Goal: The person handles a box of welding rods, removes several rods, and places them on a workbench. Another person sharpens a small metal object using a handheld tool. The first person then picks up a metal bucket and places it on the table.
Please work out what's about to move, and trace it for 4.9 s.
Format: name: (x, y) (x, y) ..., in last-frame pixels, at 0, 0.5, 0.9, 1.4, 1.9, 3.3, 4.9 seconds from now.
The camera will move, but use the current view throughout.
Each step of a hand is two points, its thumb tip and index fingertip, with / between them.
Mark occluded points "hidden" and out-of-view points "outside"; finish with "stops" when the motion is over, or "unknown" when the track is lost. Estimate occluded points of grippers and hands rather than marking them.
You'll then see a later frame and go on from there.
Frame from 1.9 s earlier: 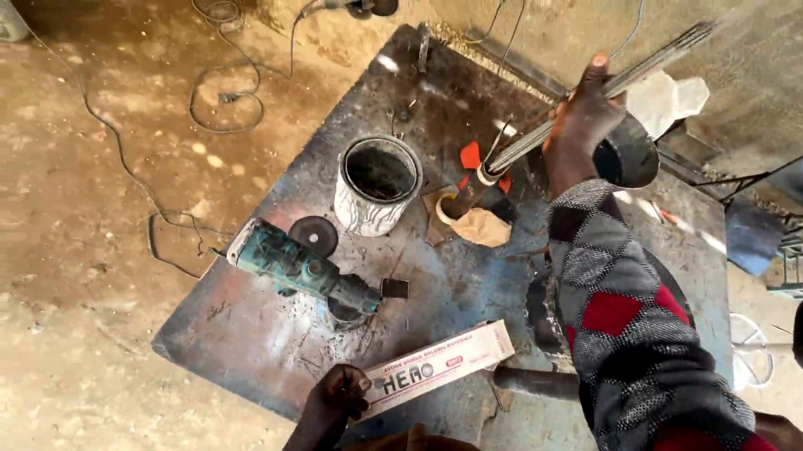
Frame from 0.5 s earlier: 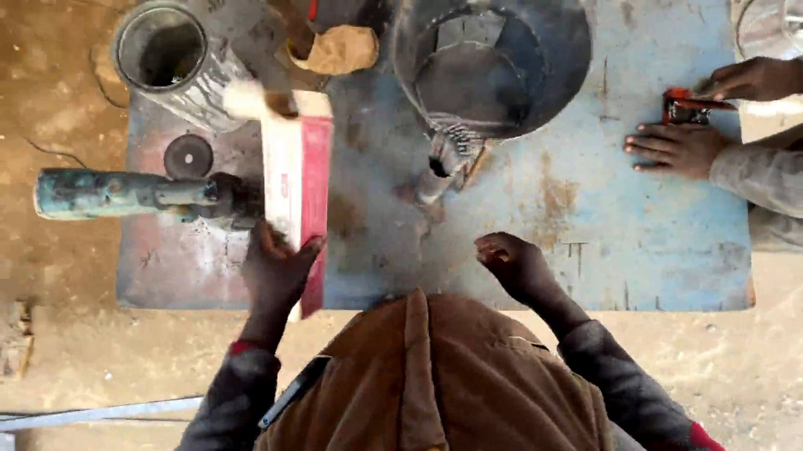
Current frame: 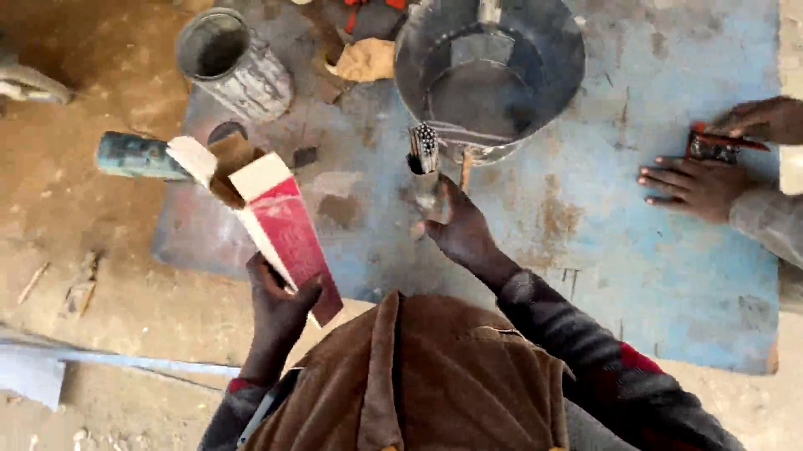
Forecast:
white and red welding rod box: (279, 232) (256, 297) (206, 304) (198, 284) (295, 230) (347, 245) hidden
short metal pipe holder filled with rods: (424, 173) (392, 99) (342, 89) (333, 97) stops
left hand: (326, 280)/(280, 254) (291, 335)/(240, 318) (235, 339)/(195, 322) (195, 321)/(172, 281) (282, 281)/(249, 239) (332, 293)/(308, 248) unknown
right hand: (417, 218)/(440, 174) (358, 130)/(372, 128) (332, 125)/(346, 105) (398, 191)/(398, 187) (304, 249)/(303, 230) (452, 256)/(461, 235) (591, 218)/(596, 199)

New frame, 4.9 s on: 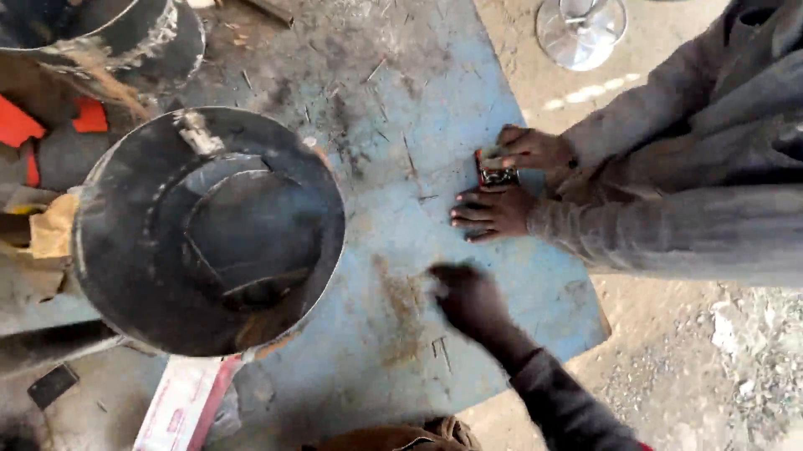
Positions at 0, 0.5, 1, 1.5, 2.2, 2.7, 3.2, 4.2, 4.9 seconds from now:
white and red welding rod box: hidden hidden (187, 412) (175, 434) (168, 445) (176, 434) stops
right hand: (432, 297)/(428, 273) (427, 268)/(416, 261) (347, 297)/(351, 284) (349, 285)/(357, 279) (343, 286)/(357, 279) (344, 288)/(355, 270) (340, 293)/(351, 270) (337, 295)/(347, 273) (335, 295)/(345, 276)

